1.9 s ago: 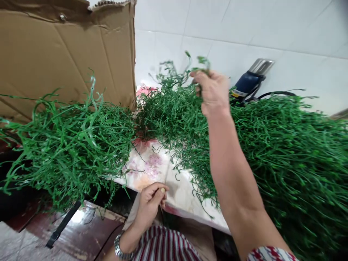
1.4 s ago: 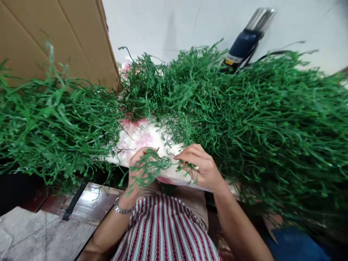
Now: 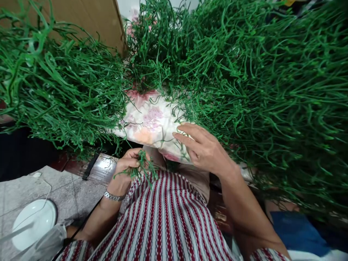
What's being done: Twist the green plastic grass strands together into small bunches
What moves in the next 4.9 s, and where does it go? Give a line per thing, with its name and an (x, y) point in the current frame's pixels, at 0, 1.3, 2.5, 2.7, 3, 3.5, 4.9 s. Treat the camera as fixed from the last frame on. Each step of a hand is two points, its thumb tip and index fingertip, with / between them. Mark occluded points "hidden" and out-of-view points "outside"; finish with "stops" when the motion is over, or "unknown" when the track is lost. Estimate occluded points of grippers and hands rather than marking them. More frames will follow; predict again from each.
small bunch of green plastic grass strands: (141, 167) (176, 153) (174, 158) (176, 156) (176, 156) (178, 168) (177, 166)
left hand: (138, 164)/(146, 159) (157, 156)/(163, 155) (170, 158)/(173, 154) (175, 158)/(175, 157) (172, 156)/(173, 160) (169, 172)/(166, 181) (180, 160)/(176, 162)
right hand: (190, 145)/(173, 137) (179, 156)/(178, 153) (179, 156)/(177, 149) (179, 157)/(175, 151) (180, 158)/(177, 154) (186, 176)/(185, 180) (177, 164)/(177, 163)

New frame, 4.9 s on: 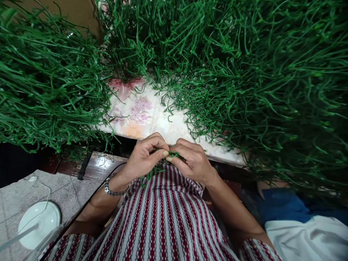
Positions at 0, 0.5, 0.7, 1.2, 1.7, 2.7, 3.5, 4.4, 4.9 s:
small bunch of green plastic grass strands: (167, 158) (169, 183) (172, 195) (150, 173) (163, 158) (166, 160) (166, 160) (173, 158) (172, 158)
left hand: (170, 151)/(167, 154) (160, 178)/(154, 189) (160, 190)/(156, 202) (152, 160)/(147, 166) (167, 138)/(162, 143) (167, 140)/(163, 145) (170, 147)/(165, 148) (166, 140)/(163, 141) (169, 155)/(165, 153)
right hand: (168, 156)/(169, 155) (175, 183)/(175, 187) (177, 196)/(180, 201) (200, 166)/(198, 170) (169, 143)/(169, 145) (169, 158)/(170, 163) (169, 159)/(173, 165) (180, 154)/(176, 157) (177, 151)/(174, 153)

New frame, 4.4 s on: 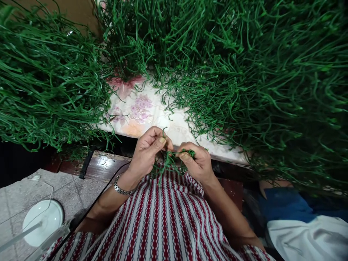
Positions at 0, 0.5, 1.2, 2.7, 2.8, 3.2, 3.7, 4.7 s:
small bunch of green plastic grass strands: (174, 157) (173, 157) (176, 159) (268, 204) (219, 175) (186, 149) (175, 151) (172, 155)
left hand: (167, 138)/(164, 140) (170, 154)/(166, 152) (168, 158)/(172, 159) (138, 187)/(144, 201) (150, 178)/(152, 184) (167, 135)/(167, 138) (170, 141)/(171, 139) (162, 151)/(161, 154)
right hand: (181, 153)/(177, 156) (178, 150)/(175, 152) (169, 164)/(175, 166) unknown

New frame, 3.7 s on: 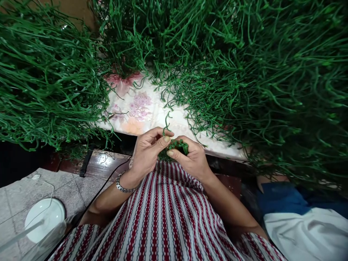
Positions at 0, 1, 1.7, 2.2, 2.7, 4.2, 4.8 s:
small bunch of green plastic grass strands: (175, 148) (172, 151) (172, 152) (168, 166) (177, 154) (176, 144) (177, 149)
left hand: (171, 137)/(171, 136) (162, 148)/(161, 151) (166, 156)/(162, 158) (164, 176)/(148, 174) (163, 163)/(152, 168) (169, 138)/(165, 148) (166, 138)/(164, 146)
right hand: (168, 150)/(173, 150) (166, 156)/(169, 154) (164, 158)/(167, 152) (164, 174)/(174, 174) (173, 152)/(172, 154) (168, 145)/(167, 137) (169, 150)/(171, 156)

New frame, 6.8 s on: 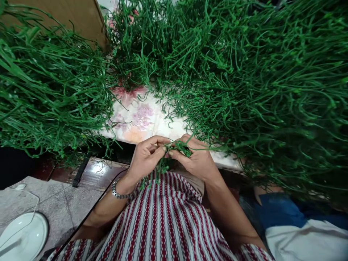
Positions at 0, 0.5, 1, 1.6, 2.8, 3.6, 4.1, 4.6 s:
small bunch of green plastic grass strands: (176, 150) (177, 151) (177, 153) (175, 159) (184, 162) (171, 163) stops
long green plastic grass stem: hidden hidden hidden hidden hidden (177, 144) (180, 147) (178, 130)
left hand: (167, 148)/(170, 147) (167, 150)/(164, 157) (168, 153)/(168, 157) (166, 155)/(164, 157) (158, 160)/(151, 166) (165, 153)/(163, 158) (168, 154)/(164, 160) (163, 149)/(159, 151)
right hand: (171, 150)/(173, 150) (169, 157)/(168, 145) (169, 155)/(169, 153) (167, 159)/(165, 155) (181, 160)/(182, 162) (164, 166)/(163, 163) (161, 166)/(163, 164) (164, 160)/(163, 167)

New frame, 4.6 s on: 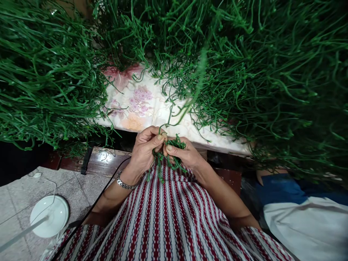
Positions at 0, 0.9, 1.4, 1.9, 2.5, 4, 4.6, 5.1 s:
small bunch of green plastic grass strands: (174, 151) (175, 157) (179, 157) (187, 156) (178, 146) (208, 156) (203, 148) hidden
long green plastic grass stem: (182, 112) (180, 105) (204, 119) (193, 111) (154, 93) (147, 85) (168, 114) (169, 114)
left hand: (165, 135)/(161, 137) (166, 140)/(161, 146) (168, 141)/(162, 149) (156, 139)/(151, 145) (155, 117)/(149, 128) (147, 112)/(141, 124) (167, 134)/(169, 132) (167, 132)/(167, 131)
right hand: (166, 147)/(166, 155) (168, 159)/(171, 164) (168, 160)/(168, 163) (180, 163)/(183, 168) (167, 154)/(166, 133) (197, 150)/(193, 157) (190, 147)/(185, 145) unknown

